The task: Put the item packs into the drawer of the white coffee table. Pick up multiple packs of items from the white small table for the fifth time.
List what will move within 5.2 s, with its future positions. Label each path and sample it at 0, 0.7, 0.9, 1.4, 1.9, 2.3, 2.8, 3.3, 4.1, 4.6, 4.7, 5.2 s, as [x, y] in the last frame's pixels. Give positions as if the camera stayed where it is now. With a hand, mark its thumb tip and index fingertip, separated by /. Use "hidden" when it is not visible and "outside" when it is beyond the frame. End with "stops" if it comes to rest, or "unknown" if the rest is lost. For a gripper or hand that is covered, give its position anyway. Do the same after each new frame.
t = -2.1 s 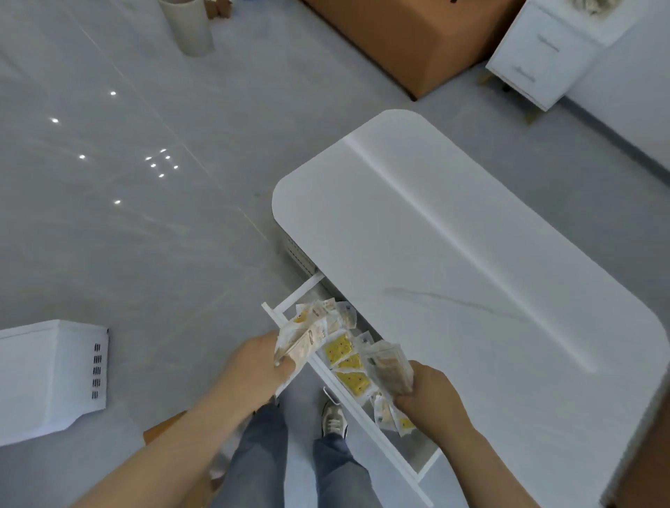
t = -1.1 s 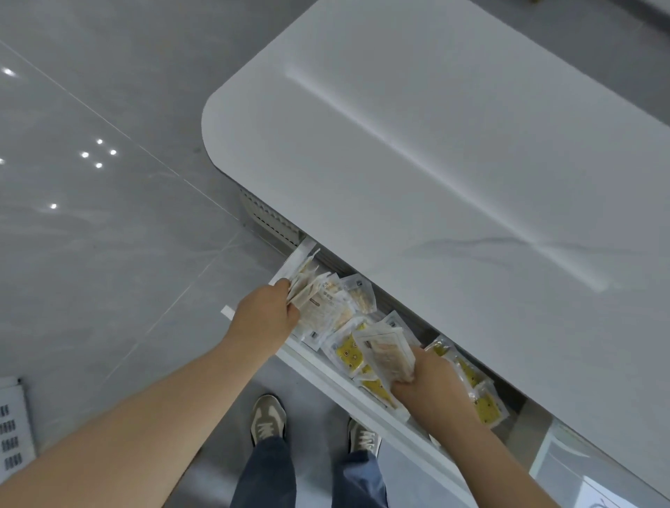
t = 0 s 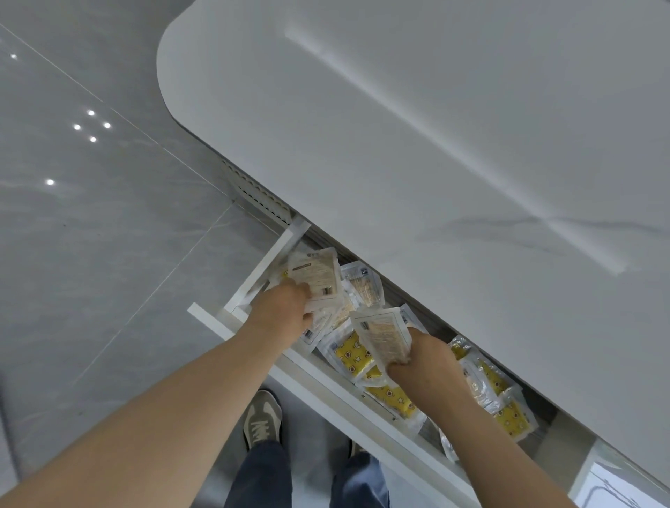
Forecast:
bunch of clear beige packs: [382, 335] [374, 348] [374, 349] [372, 354] [372, 354] [372, 354] hidden hidden hidden hidden hidden hidden
left hand: [312, 306]/[304, 292] [304, 312]/[302, 298] [304, 314]/[302, 299] [317, 318]/[314, 303] [400, 409]/[387, 377] unknown
right hand: [394, 362]/[394, 352] [385, 366]/[385, 358] [405, 366]/[404, 371] [434, 370]/[443, 345] outside/[567, 457] unknown

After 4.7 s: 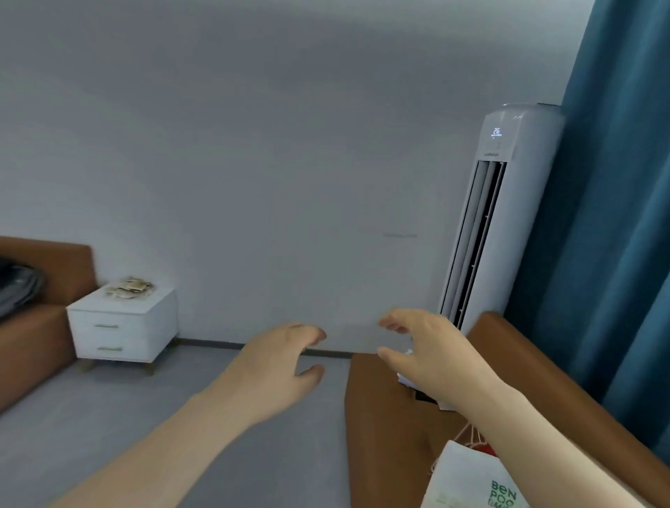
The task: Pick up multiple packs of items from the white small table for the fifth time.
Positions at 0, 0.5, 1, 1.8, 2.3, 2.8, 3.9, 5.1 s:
left hand: [327, 362]/[330, 331] [295, 274]/[295, 261] [263, 248]/[260, 239] [203, 229]/[200, 225] [171, 226]/[167, 223] [134, 224]/[132, 223] [108, 241]/[107, 242] [131, 281]/[117, 280]
right hand: [379, 341]/[373, 313] [326, 264]/[323, 253] [283, 241]/[279, 235] [222, 226]/[218, 222] [192, 224]/[188, 222] [158, 226]/[155, 225] [134, 241]/[136, 241] [136, 277]/[139, 274]

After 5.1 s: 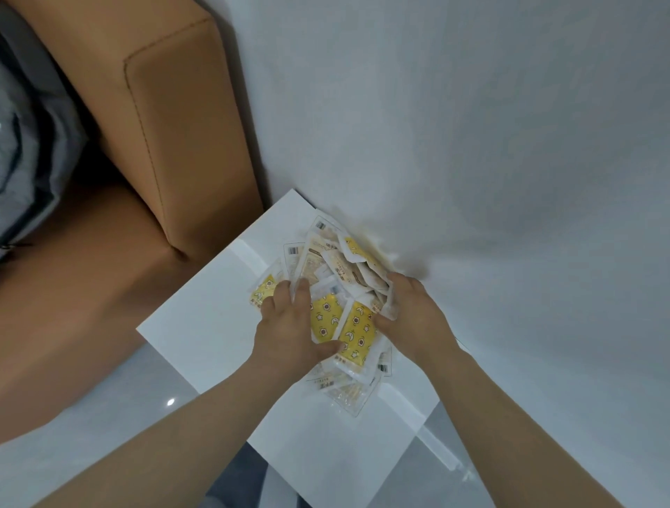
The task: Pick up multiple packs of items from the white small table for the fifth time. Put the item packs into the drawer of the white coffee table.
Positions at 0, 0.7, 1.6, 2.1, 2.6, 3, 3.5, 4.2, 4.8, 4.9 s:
long bunch of yellow patterned packs: [321, 304] [319, 296] [314, 298] [303, 298] [296, 315] outside hidden hidden hidden hidden
fanned bunch of yellow patterned packs: [364, 264] [358, 260] [357, 262] [370, 274] [402, 311] outside hidden hidden hidden hidden
left hand: [345, 341]/[305, 274] [334, 316]/[298, 268] [306, 280]/[305, 283] [295, 276]/[286, 288] [281, 281]/[261, 307] [365, 434]/[241, 495] unknown
right hand: [372, 312]/[385, 268] [370, 289]/[376, 261] [382, 290]/[379, 273] [406, 276]/[397, 278] [457, 310]/[448, 330] outside unknown

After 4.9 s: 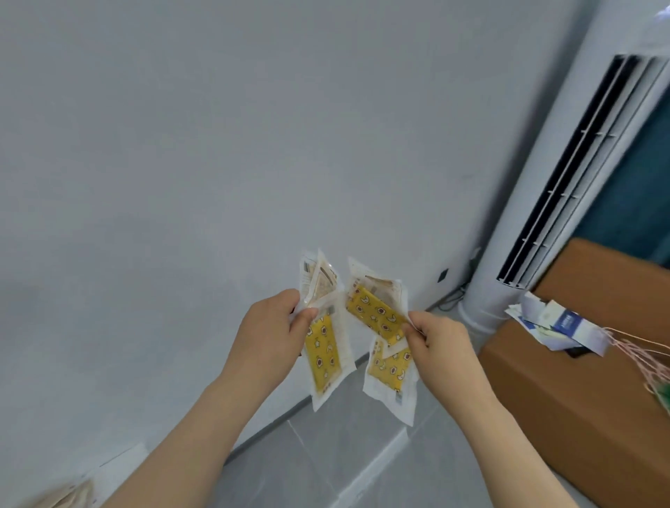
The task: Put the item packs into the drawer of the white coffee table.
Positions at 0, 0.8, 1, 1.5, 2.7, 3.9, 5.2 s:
long bunch of yellow patterned packs: [323, 331] [605, 323] outside outside outside hidden hidden
fanned bunch of yellow patterned packs: [382, 333] outside outside outside outside hidden hidden
left hand: [310, 301]/[291, 324] [602, 309]/[586, 313] outside/[660, 342] outside outside unknown
right hand: [409, 325]/[418, 346] outside outside outside outside unknown

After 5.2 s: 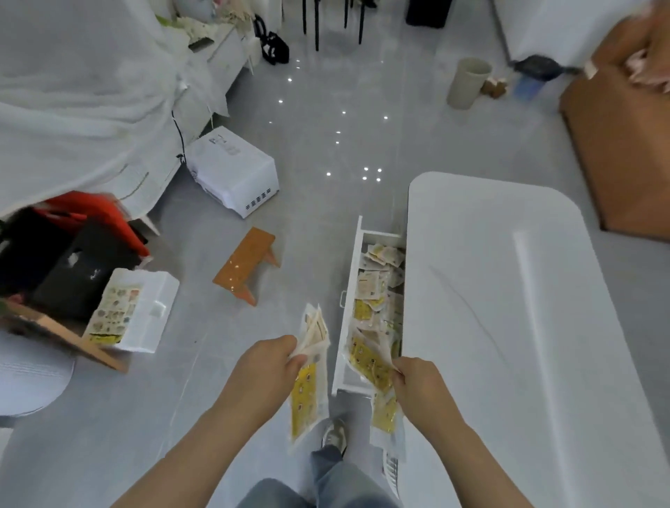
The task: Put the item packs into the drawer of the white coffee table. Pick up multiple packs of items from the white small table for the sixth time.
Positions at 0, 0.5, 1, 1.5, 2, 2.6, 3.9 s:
long bunch of yellow patterned packs: [308, 375] [323, 278] [334, 260] [369, 263] [369, 267] [386, 277] [386, 278]
fanned bunch of yellow patterned packs: [377, 379] [386, 321] [383, 313] [394, 322] [378, 321] [374, 328] [365, 336]
left hand: [304, 348]/[291, 364] [328, 264]/[319, 272] [350, 244]/[336, 246] [383, 253]/[374, 247] [378, 262]/[372, 256] [383, 278]/[383, 277] [366, 291]/[370, 293]
right hand: [401, 368]/[407, 386] [411, 329]/[409, 335] [400, 334]/[391, 330] [407, 340]/[398, 333] [386, 331]/[378, 327] [382, 336]/[374, 334] [373, 354]/[384, 349]

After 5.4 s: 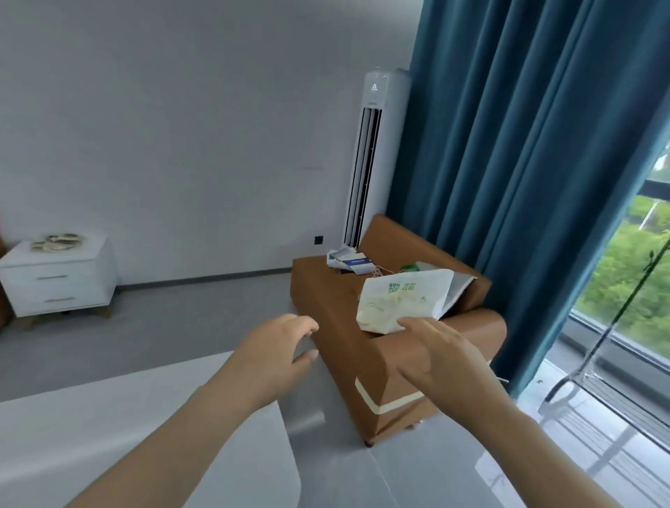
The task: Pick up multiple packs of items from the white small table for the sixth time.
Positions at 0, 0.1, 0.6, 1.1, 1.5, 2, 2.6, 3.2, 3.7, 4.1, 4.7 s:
left hand: [319, 341]/[323, 322] [347, 318]/[349, 297] [377, 228]/[378, 213] [386, 201]/[385, 192] [345, 193]/[342, 184] [289, 175]/[286, 168] [252, 165]/[246, 159] [194, 161]/[187, 156] [149, 158]/[142, 154] [105, 162]/[98, 158] [53, 168]/[49, 166]
right hand: [391, 362]/[393, 315] [413, 338]/[416, 294] [420, 239]/[425, 211] [417, 203]/[419, 184] [371, 192]/[370, 177] [311, 172]/[308, 159] [265, 163]/[260, 154] [207, 158]/[201, 150] [162, 156]/[156, 150] [123, 161]/[117, 155] [80, 170]/[76, 166]

